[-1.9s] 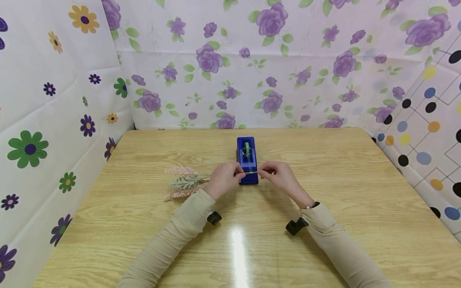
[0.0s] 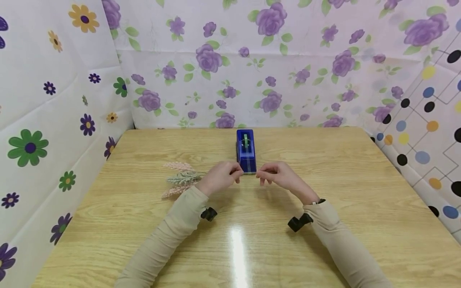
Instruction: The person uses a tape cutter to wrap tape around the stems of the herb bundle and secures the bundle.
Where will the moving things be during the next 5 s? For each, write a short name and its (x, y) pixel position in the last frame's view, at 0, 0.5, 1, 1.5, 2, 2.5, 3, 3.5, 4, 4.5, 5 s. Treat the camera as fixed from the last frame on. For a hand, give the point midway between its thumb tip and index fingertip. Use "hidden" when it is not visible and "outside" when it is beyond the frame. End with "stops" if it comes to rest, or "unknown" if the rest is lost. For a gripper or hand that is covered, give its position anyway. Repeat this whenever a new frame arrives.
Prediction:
left hand: (239, 175) (235, 174) (238, 175) (235, 176) (236, 174) (234, 171) (234, 171) (233, 170) (232, 169) (235, 167) (236, 168)
right hand: (254, 174) (253, 175) (256, 171) (257, 171) (258, 170) (257, 168) (261, 170) (261, 168) stops

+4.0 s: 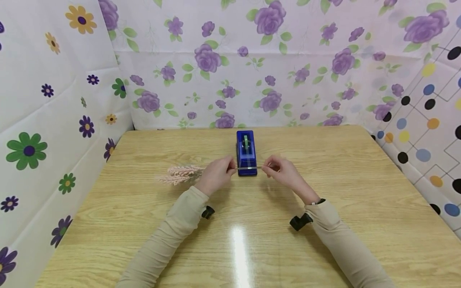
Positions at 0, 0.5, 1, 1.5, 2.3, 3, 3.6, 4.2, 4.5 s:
pink and green herb bundle: (197, 171) (197, 170) (198, 171) (198, 167) (199, 173) (198, 173) (199, 176) (198, 180) (194, 184)
left hand: (232, 169) (235, 168) (236, 169) (236, 167) (235, 169) (237, 171) (237, 170) (240, 172) (242, 175)

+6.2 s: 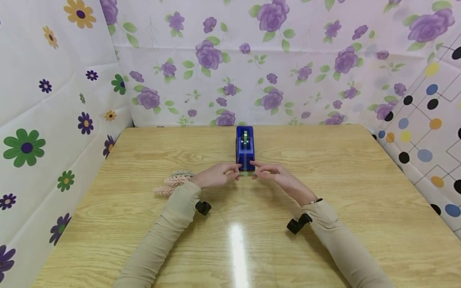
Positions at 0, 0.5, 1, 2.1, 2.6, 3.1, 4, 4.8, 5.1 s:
pink and green herb bundle: (187, 179) (191, 181) (188, 180) (194, 169) (194, 168) (194, 171) (195, 171) (196, 167) (198, 168)
right hand: (251, 175) (256, 168) (261, 169) (258, 170) (259, 171) (258, 169) stops

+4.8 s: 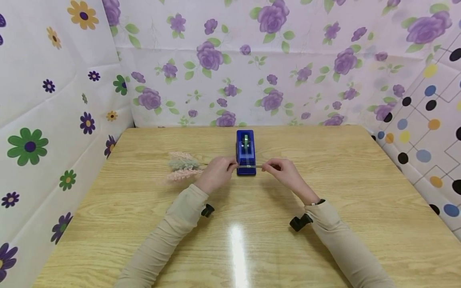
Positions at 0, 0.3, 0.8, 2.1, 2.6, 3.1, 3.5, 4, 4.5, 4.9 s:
pink and green herb bundle: (197, 166) (198, 167) (197, 169) (197, 169) (198, 172) (198, 177) stops

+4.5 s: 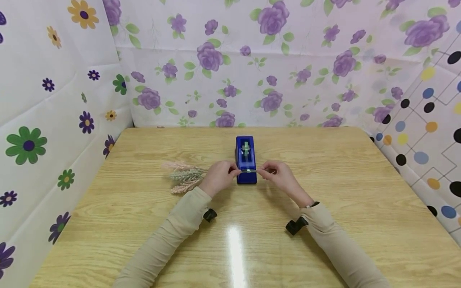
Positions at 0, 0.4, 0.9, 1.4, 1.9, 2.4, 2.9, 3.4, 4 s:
pink and green herb bundle: (198, 176) (197, 177) (197, 174) (198, 182) (191, 178) (188, 177) (193, 170) (198, 171) (192, 179)
left hand: (237, 172) (237, 173) (237, 174) (238, 179) (236, 174) (237, 173) (237, 177) (241, 181) (228, 190)
right hand: (255, 171) (253, 170) (252, 169) (252, 173) (253, 167) (250, 170) (248, 173) (247, 184) (255, 194)

